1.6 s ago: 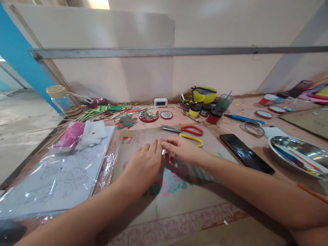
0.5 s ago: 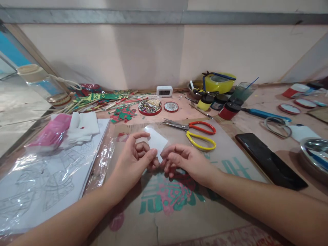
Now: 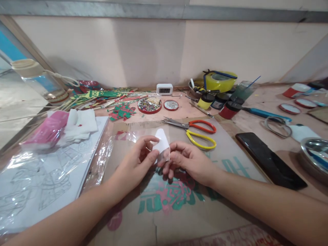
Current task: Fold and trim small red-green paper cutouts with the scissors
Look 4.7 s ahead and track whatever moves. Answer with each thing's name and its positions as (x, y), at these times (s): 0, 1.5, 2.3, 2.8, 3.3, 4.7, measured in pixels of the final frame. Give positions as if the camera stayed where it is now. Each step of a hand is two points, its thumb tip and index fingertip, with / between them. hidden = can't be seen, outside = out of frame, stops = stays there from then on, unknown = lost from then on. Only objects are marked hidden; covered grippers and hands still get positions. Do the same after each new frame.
small white paper cutout with clear film: (162, 144) hidden (171, 148) stops
left hand: (157, 150)/(159, 143) (167, 161)/(168, 168) (164, 161)/(168, 170) (168, 163)/(169, 169) (161, 162)/(168, 170) (167, 165)/(170, 171)
right hand: (169, 154)/(167, 158) (165, 162)/(170, 161) (163, 164)/(170, 162) (165, 163)/(171, 161) (165, 166)/(170, 163) (165, 167)/(172, 164)

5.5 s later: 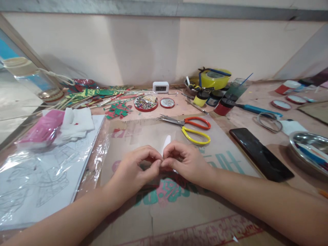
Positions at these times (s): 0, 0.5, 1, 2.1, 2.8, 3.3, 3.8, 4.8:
small white paper cutout with clear film: (166, 144) (165, 142) (165, 143) (164, 163) (150, 143) (154, 146) (151, 140) (165, 143)
left hand: (158, 162)/(161, 167) (160, 159)/(164, 165) (162, 160)/(164, 165) (159, 154)/(158, 139) (146, 137)/(144, 137) (150, 140)/(148, 139) (147, 139)/(137, 143) (164, 158)/(165, 165)
right hand: (160, 162)/(165, 161) (161, 161)/(164, 158) (160, 161)/(165, 159) (172, 144)/(163, 151) (166, 151)/(157, 141) (166, 157)/(163, 155) (168, 143)/(163, 129) (159, 159)/(166, 157)

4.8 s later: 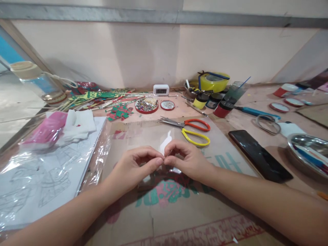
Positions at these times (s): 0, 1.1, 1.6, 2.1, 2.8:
left hand: (164, 159)/(165, 166) (165, 161)/(166, 166) (165, 163)/(166, 167) stops

